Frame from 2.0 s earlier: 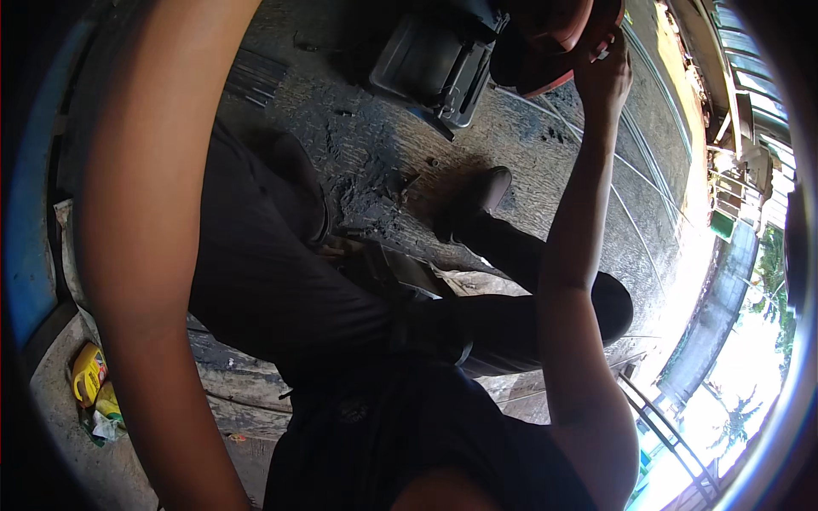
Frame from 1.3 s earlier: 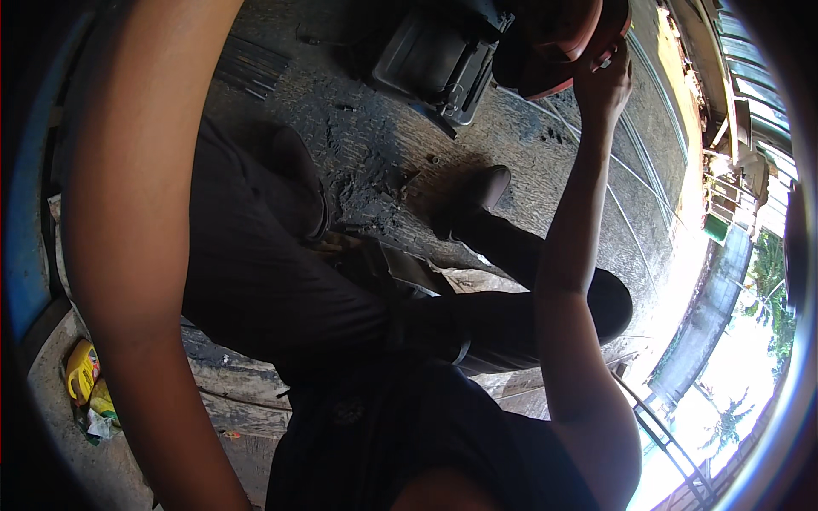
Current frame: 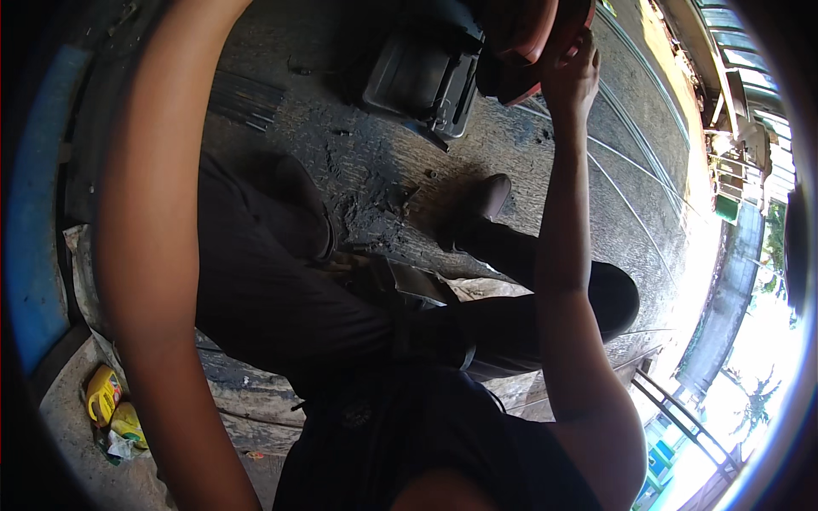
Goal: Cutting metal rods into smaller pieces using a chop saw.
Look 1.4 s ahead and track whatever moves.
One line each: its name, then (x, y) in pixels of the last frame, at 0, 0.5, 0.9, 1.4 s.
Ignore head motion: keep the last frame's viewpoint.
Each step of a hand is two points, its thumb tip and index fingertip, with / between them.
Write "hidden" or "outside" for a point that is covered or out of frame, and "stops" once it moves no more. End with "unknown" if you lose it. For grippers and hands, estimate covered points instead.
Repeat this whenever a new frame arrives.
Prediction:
long metal rod: (622, 198) (622, 198) (622, 198) (600, 169)
left hand: outside outside (563, 33)/(554, 5) outside
right hand: (557, 41)/(584, 30) (557, 40)/(585, 26) (568, 42)/(584, 35) (519, 105)/(509, 100)

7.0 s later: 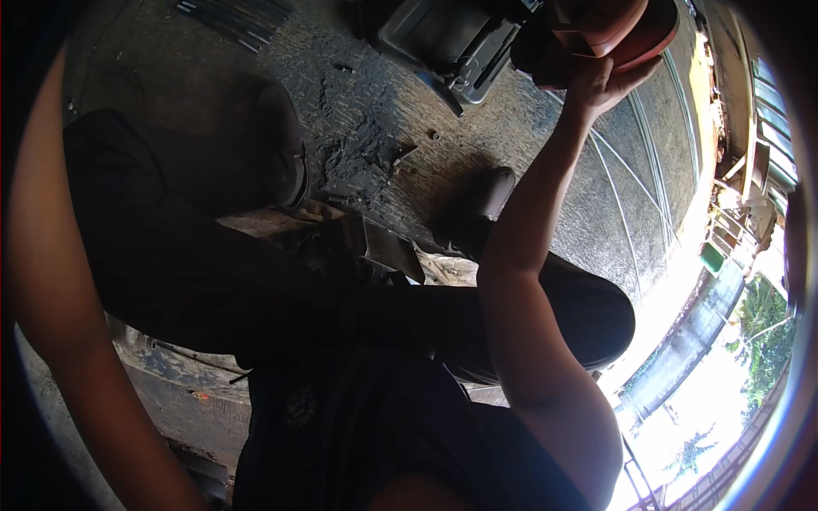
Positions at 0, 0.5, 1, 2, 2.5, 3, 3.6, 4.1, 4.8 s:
red chop saw head with handle: (594, 34) (598, 41) (597, 37) (610, 21) stops
long metal rod: (619, 207) (619, 207) (619, 207) (619, 207) (619, 207) (619, 207) (622, 174) stops
right hand: (606, 54)/(662, 60) (609, 53)/(663, 61) (614, 48)/(668, 57) (419, 9)/(422, 7) (489, 82)/(483, 89) (531, 77)/(526, 66) (520, 63)/(515, 53) (521, 61)/(517, 54) (517, 73)/(515, 69)

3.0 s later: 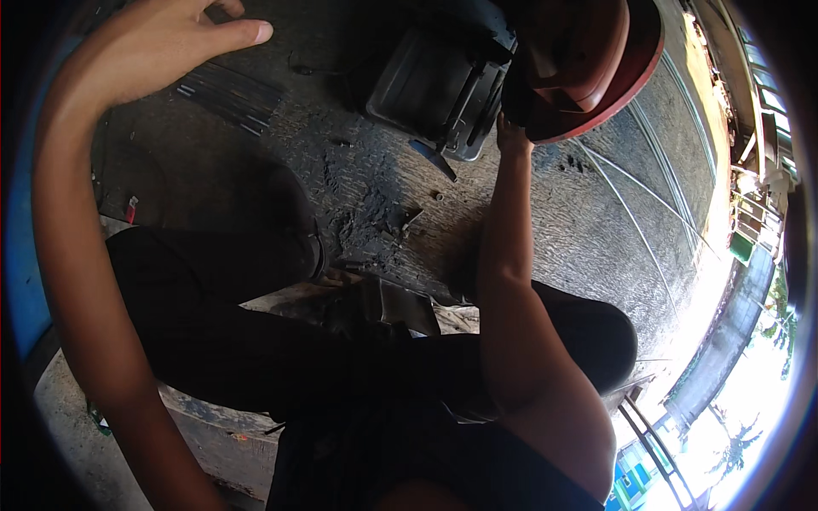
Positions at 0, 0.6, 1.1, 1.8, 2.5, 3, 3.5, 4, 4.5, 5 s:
short cut metal rod: hidden hidden hidden hidden hidden hidden hidden (339, 20) (321, 109) (326, 232)
left hand: (261, 26)/outside (259, 36)/outside (256, 41)/(254, 3) (249, 44)/(252, 1) (225, 43)/(225, 4) (221, 57)/(220, 10) (214, 54)/(216, 6) (226, 49)/(227, 4) (254, 37)/outside (299, 28)/outside
right hand: (534, 117)/(527, 107) (519, 107)/(513, 97) (520, 105)/(516, 97) (519, 117)/(517, 112) (453, 90)/(455, 86) (430, 13)/(432, 10) (399, 2)/(406, 4) (319, 46)/(316, 37) (319, 148)/(312, 139) (440, 163)/(471, 156)

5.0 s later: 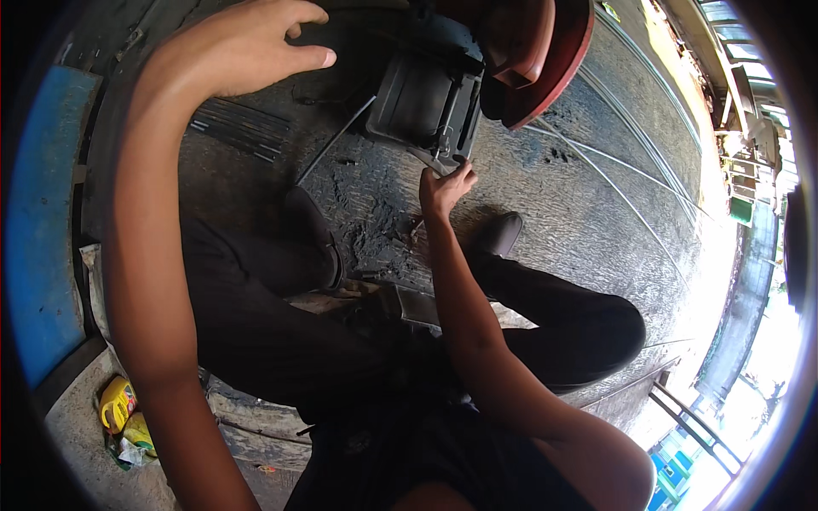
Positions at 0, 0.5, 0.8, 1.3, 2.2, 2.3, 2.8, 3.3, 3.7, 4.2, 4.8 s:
left hand: (327, 51)/(318, 12) (345, 44)/(339, 1) (340, 45)/(332, 2) (351, 46)/(341, 3) (357, 49)/(352, 4) (339, 50)/(329, 6) (323, 55)/(317, 8) (335, 64)/(329, 17) unknown
right hand: (434, 170)/(459, 160) (435, 157)/(440, 158) (438, 163)/(452, 162) (444, 155)/(434, 153) (453, 157)/(439, 155) (432, 160)/(437, 164) (434, 157)/(428, 160) (435, 159)/(431, 157) (469, 139)/(471, 153) (464, 132)/(462, 148) (448, 159)/(444, 165)

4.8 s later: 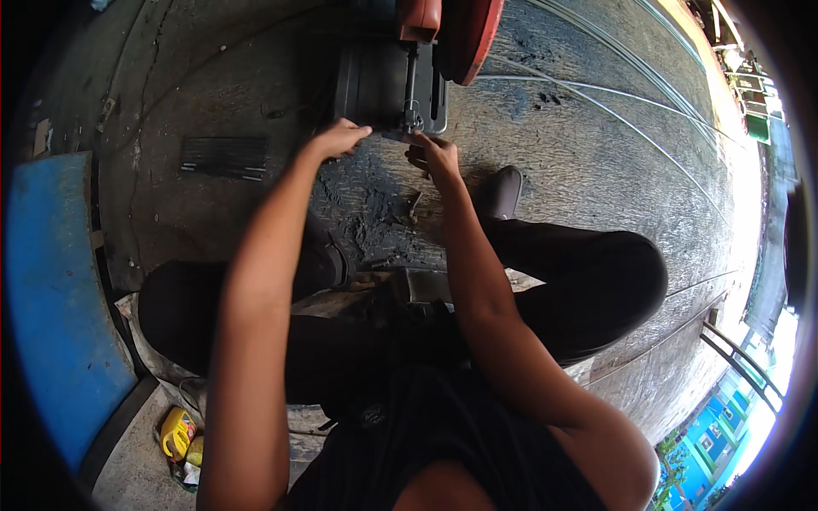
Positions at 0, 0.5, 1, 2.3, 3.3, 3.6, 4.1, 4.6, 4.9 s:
red chop saw head with handle: (441, 23) (441, 23) (441, 23) outside outside outside outside outside outside
left hand: (374, 128)/(367, 138) (388, 127)/(396, 131) (391, 131)/(398, 132) outside outside outside outside outside outside
right hand: (422, 132)/(422, 139) (417, 132)/(423, 143) (417, 133)/(419, 143) outside outside outside outside outside outside

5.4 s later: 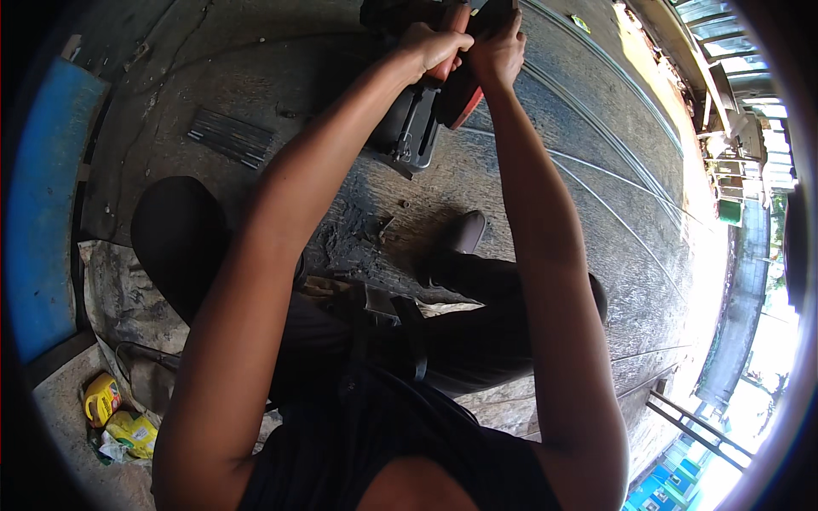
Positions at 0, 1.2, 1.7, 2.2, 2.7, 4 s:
red chop saw head with handle: (460, 54) (453, 60) (451, 68) (448, 71) stops
right hand: (481, 26)/(518, 11) (477, 33)/(515, 15) (475, 38)/(513, 21) (475, 46)/(508, 23) (481, 51)/(511, 25) (482, 43)/(508, 23)

